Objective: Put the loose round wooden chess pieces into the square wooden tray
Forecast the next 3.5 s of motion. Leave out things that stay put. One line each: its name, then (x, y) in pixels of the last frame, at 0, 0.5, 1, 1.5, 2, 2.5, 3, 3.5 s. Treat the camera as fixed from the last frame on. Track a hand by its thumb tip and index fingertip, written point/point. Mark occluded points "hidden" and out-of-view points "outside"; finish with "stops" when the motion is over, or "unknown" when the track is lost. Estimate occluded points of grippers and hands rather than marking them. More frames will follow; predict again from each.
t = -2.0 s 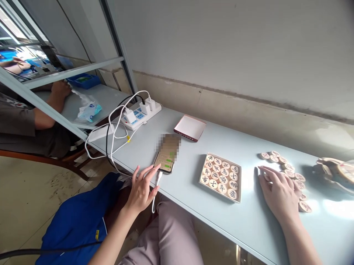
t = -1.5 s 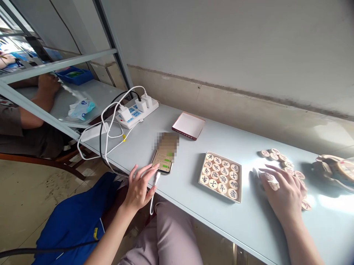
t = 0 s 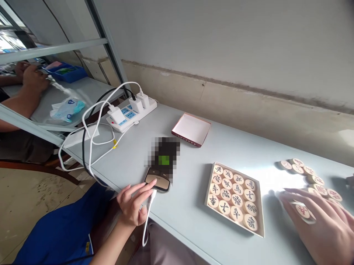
round wooden chess piece with red character: (303, 211) (283, 195) (268, 182) (221, 170) stops
round wooden chess piece with red character: hidden hidden hidden hidden (312, 226) (252, 178) (246, 178) (246, 181)

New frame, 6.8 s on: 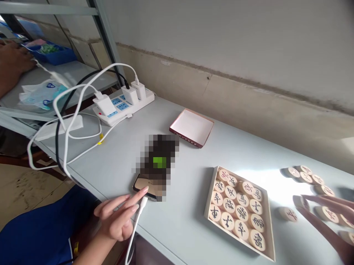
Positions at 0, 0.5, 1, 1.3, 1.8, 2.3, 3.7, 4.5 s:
round wooden chess piece with red character: hidden (265, 196) (235, 180) stops
round wooden chess piece with red character: (288, 214) (288, 214) (288, 214) (288, 214) (288, 214) hidden (262, 194) (260, 194)

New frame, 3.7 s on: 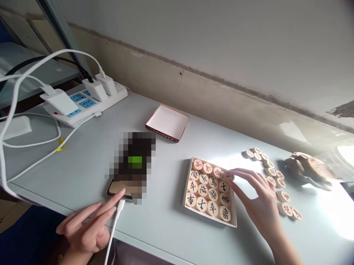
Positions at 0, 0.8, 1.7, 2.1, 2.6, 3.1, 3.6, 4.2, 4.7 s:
round wooden chess piece with red character: (249, 154) (249, 154) (239, 158) stops
left hand: (102, 225)/(112, 211) (102, 226)/(113, 211) (100, 222)/(102, 221) (101, 215)/(89, 221) (100, 220)/(103, 224) (101, 222)/(108, 218) (102, 222)/(108, 217) (101, 221)/(111, 214) (100, 220)/(112, 211)
right hand: (231, 181)/(229, 174) (246, 180)/(240, 170) (243, 164)/(238, 154) (240, 166)/(236, 156) (240, 164)/(235, 155) (241, 164)/(234, 155) (240, 164)/(232, 154) (240, 164)/(234, 155) (242, 164)/(236, 157)

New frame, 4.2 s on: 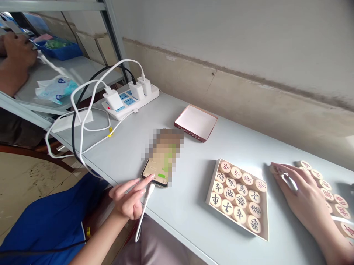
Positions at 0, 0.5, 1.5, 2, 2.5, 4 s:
round wooden chess piece with red character: (274, 169) (276, 170) (224, 178) stops
round wooden chess piece with red character: (303, 167) (303, 167) (303, 167) (303, 167) hidden (234, 184)
right hand: (280, 176)/(272, 165) (282, 176)/(274, 168) (256, 183)/(252, 171) unknown

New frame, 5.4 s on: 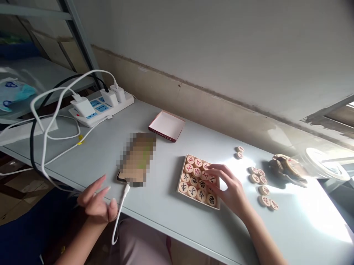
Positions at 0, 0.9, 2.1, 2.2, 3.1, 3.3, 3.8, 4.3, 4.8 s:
round wooden chess piece with red character: (265, 200) (270, 204) (215, 181) (215, 182) (218, 173) (218, 173) (218, 173) (218, 173) hidden
round wooden chess piece with red character: (255, 178) (255, 178) (255, 178) (255, 178) (253, 182) (252, 180) (250, 181) (226, 174) (198, 166)
smartphone with white charging cable: (137, 158) (125, 148) (124, 143) stops
left hand: (114, 195)/(104, 187) (121, 169)/(104, 145) (181, 173)/(178, 179) (181, 172)/(179, 178) (181, 166)/(180, 168) (110, 174)/(114, 158) (99, 178)/(104, 160) stops
right hand: (208, 180)/(205, 174) (273, 210)/(263, 194) (219, 184)/(216, 180) (219, 184)/(217, 182) (257, 187)/(250, 180) (255, 186)/(248, 179) (252, 184)/(245, 178) unknown

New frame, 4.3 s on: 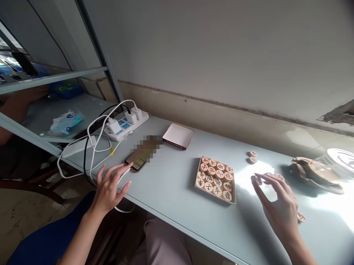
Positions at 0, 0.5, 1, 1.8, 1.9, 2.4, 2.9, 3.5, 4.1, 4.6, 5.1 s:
round wooden chess piece with red character: (238, 178) (207, 169) (205, 171) (204, 176) stops

